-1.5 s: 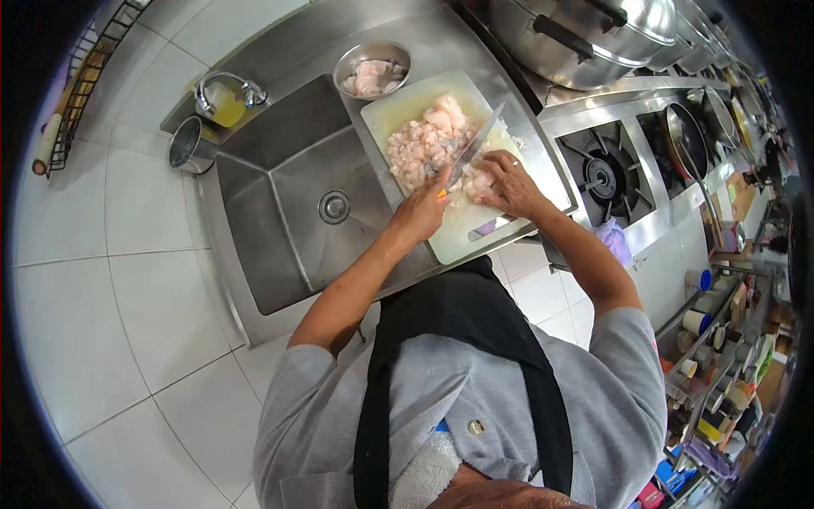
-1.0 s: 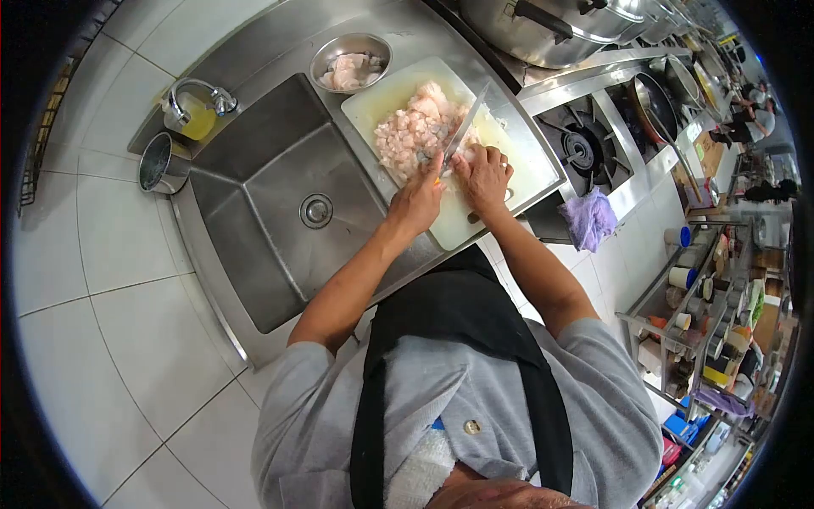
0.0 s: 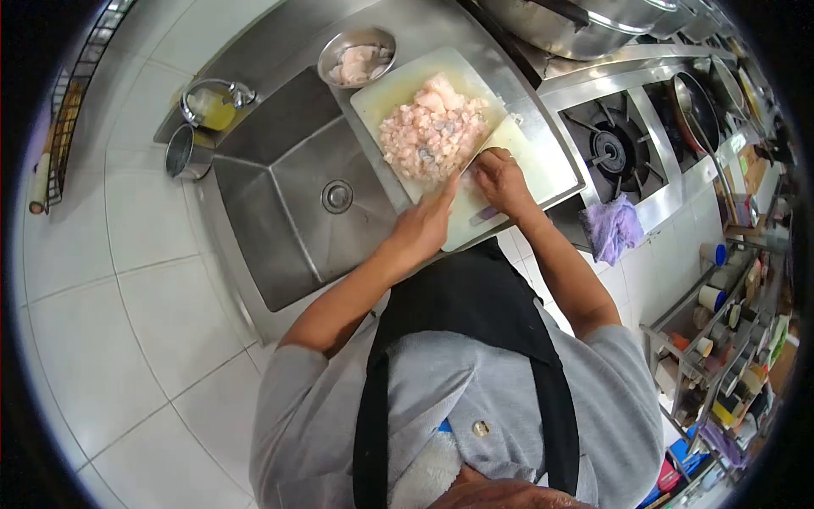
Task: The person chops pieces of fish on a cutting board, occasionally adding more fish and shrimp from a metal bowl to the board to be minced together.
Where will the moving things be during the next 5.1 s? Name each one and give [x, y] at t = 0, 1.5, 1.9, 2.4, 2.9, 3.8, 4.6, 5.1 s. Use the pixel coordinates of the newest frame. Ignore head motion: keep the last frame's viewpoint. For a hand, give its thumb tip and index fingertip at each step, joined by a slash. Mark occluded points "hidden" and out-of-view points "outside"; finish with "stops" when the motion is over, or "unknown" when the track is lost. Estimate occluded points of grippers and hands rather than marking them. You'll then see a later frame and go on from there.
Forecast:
kitchen knife with orange handle: [468, 163] [479, 162] [481, 162] [484, 167] [496, 149] [491, 169] [462, 159] [462, 157]
small raw fish piece: [476, 173] [485, 181] [486, 179] [484, 184] [487, 185] [497, 191] hidden hidden
left hand: [449, 211]/[452, 173] [460, 205]/[461, 165] [459, 209]/[464, 166] [461, 218]/[468, 182] [474, 184]/[480, 148] [470, 209]/[478, 170] [440, 191]/[451, 158] [450, 194]/[452, 157]
right hand: [476, 173]/[476, 161] [492, 183]/[491, 167] [496, 184]/[494, 170] [490, 186]/[490, 174] [489, 190]/[490, 179] [501, 195]/[502, 186] [472, 112]/[472, 94] [427, 92]/[430, 68]

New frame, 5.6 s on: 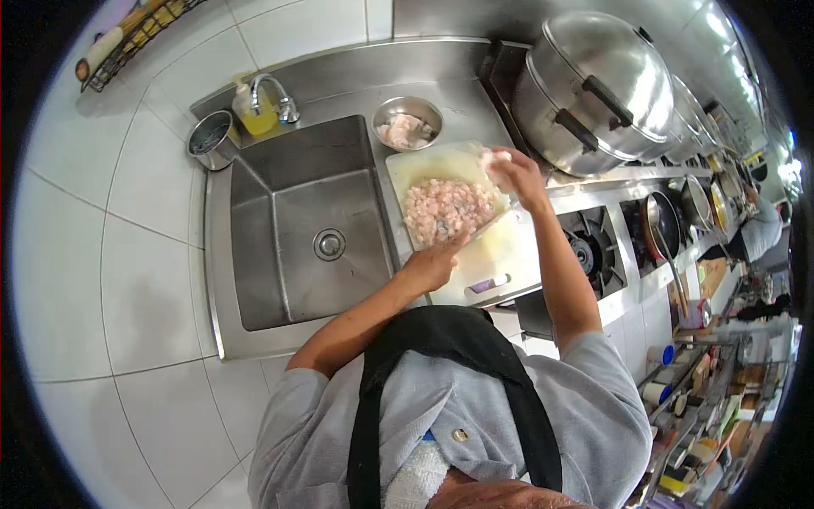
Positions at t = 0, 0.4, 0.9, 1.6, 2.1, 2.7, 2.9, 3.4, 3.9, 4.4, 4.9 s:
kitchen knife with orange handle: [477, 232] [483, 230] [494, 237] [499, 242] [478, 239] [483, 247] [485, 244] [487, 256] [488, 260] [491, 260] [502, 253]
thick pink raw fish chunk: [496, 165] [489, 251] [490, 254] [489, 256] [493, 254] [497, 262] [492, 259] [488, 264] [487, 264] [487, 270] [489, 271]
left hand: [452, 264]/[463, 235] [453, 265]/[463, 233] [471, 267]/[481, 240] [477, 269]/[490, 239] [453, 274]/[459, 242] [455, 279]/[465, 249] [459, 278]/[466, 246] [455, 291]/[464, 263] [455, 295]/[470, 265] [463, 293]/[479, 263] [477, 281]/[493, 251]
right hand: [493, 164]/[492, 149] [498, 261]/[505, 241] [495, 259]/[497, 245] [494, 261]/[500, 246] [504, 254]/[509, 246] [510, 245]/[520, 242] [500, 261]/[502, 252] [498, 260]/[500, 251] [498, 270]/[500, 256] [500, 269]/[501, 257] [499, 271]/[499, 266]

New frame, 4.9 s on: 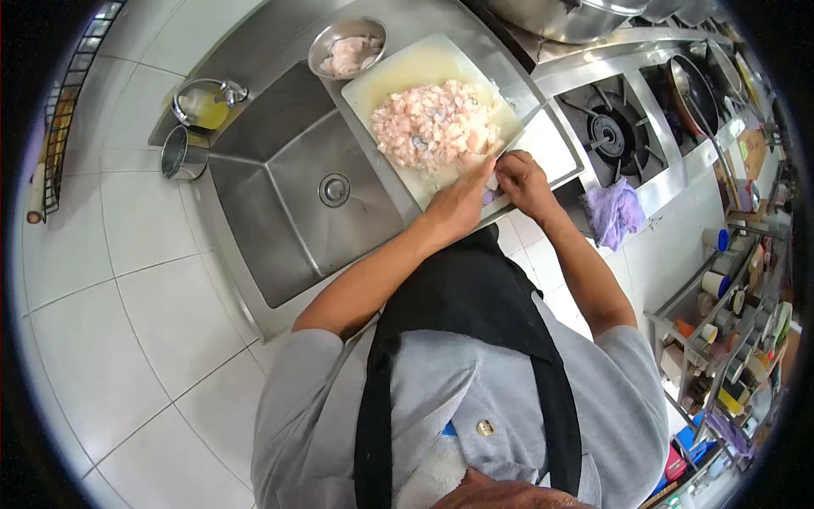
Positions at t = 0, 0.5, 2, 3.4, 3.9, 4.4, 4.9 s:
kitchen knife with orange handle: [499, 154] [464, 151] [456, 130] [479, 136] [486, 124] [485, 126] [482, 130]
thick pink raw fish chunk: [491, 178] [483, 163] [465, 154] [477, 155] [478, 154] [484, 157] [490, 164]
left hand: [478, 193]/[487, 154] [443, 189]/[448, 150] [444, 177]/[441, 138] [455, 193]/[457, 151] [465, 171]/[467, 131] [468, 164]/[474, 128] [463, 168]/[466, 128]
right hand: [502, 176]/[500, 170] [486, 187]/[493, 126] [458, 168]/[471, 137] [477, 174]/[472, 150] [480, 171]/[476, 148] [486, 167]/[479, 147] [493, 165]/[493, 145]

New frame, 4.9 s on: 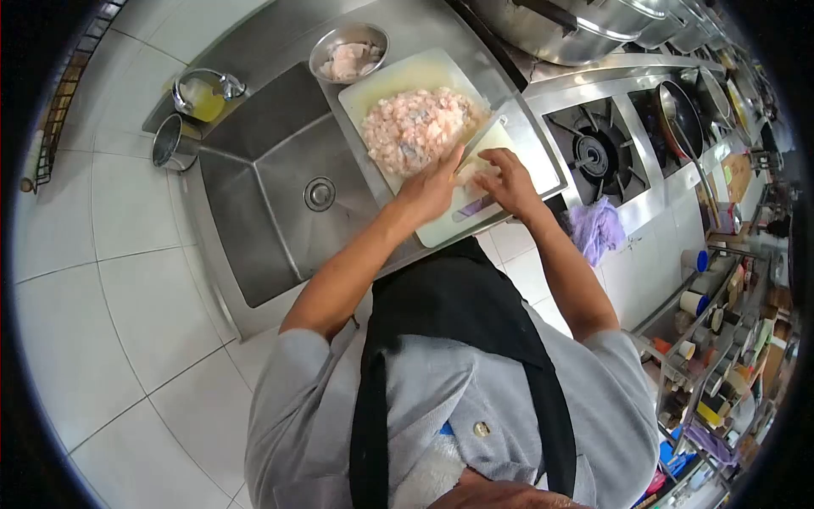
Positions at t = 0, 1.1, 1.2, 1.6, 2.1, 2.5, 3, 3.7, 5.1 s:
kitchen knife with orange handle: [472, 143] [459, 167] [466, 165] [466, 161] [470, 146] [445, 128] [431, 133] [406, 151] [462, 160]
thick pink raw fish chunk: [477, 176] [470, 180] [472, 183] [477, 173] [475, 167] [455, 150] [454, 154] [452, 151] [465, 176]
left hand: [451, 178]/[457, 140] [433, 216]/[441, 176] [444, 215]/[453, 176] [436, 210]/[443, 171] [453, 184]/[452, 144] [425, 178]/[422, 141] [414, 185]/[410, 145] [392, 202]/[387, 163] [438, 198]/[444, 164]
right hand: [480, 177]/[481, 158] [477, 177]/[477, 163] [477, 178]/[478, 168] [479, 173]/[476, 156] [469, 181]/[487, 149] [440, 168]/[460, 140] [452, 163]/[455, 149] [457, 155]/[466, 133] [474, 176]/[475, 161]

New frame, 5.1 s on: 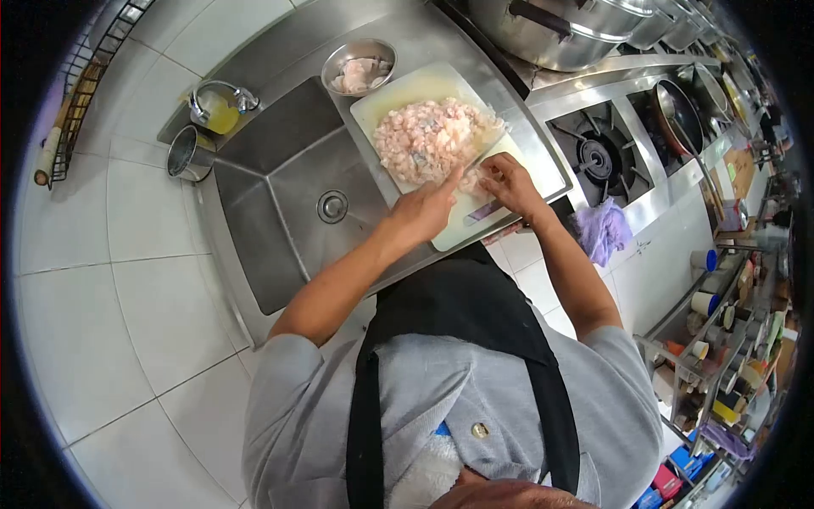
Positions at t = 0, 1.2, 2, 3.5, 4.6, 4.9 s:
kitchen knife with orange handle: [471, 164] [486, 166] [471, 162] [468, 147] [478, 151] [452, 147]
thick pink raw fish chunk: [474, 181] [491, 187] hidden hidden hidden hidden
left hand: [449, 202]/[454, 169] [458, 210]/[463, 175] [454, 199]/[462, 165] [457, 192]/[451, 160] [461, 188]/[460, 153] [442, 184]/[434, 147]
right hand: [483, 180]/[483, 166] [492, 195]/[494, 178] [479, 146]/[482, 126] [479, 183]/[490, 163] [498, 180]/[500, 157] [494, 155]/[488, 137]

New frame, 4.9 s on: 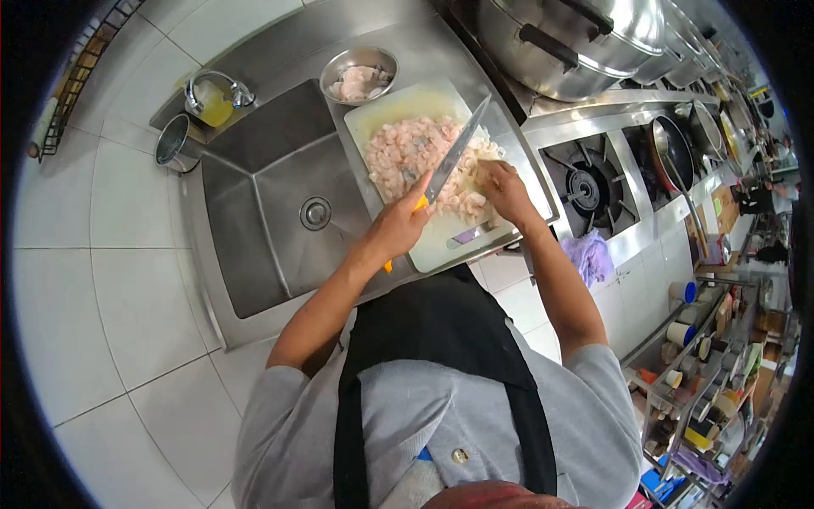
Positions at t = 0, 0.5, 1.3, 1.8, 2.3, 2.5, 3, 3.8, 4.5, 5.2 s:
kitchen knife with orange handle: [444, 169] [441, 179] [455, 190] [450, 177] [457, 185] [473, 166] [471, 174] [473, 172] [481, 166] [470, 181]
left hand: [430, 206]/[426, 167] [427, 220]/[422, 183] [431, 235]/[434, 195] [431, 225]/[431, 183] [433, 232]/[438, 192] [447, 208]/[454, 173] [439, 218]/[455, 184] [438, 222]/[456, 186] [452, 207]/[461, 172] [437, 219]/[454, 186]
right hand: [484, 180]/[480, 161] [475, 183]/[479, 171] [473, 205]/[478, 177] [462, 194]/[474, 173] [467, 196]/[473, 178] [467, 198]/[470, 180] [472, 197]/[475, 179] [476, 201]/[478, 183] [478, 207]/[477, 190] [477, 200]/[476, 187]

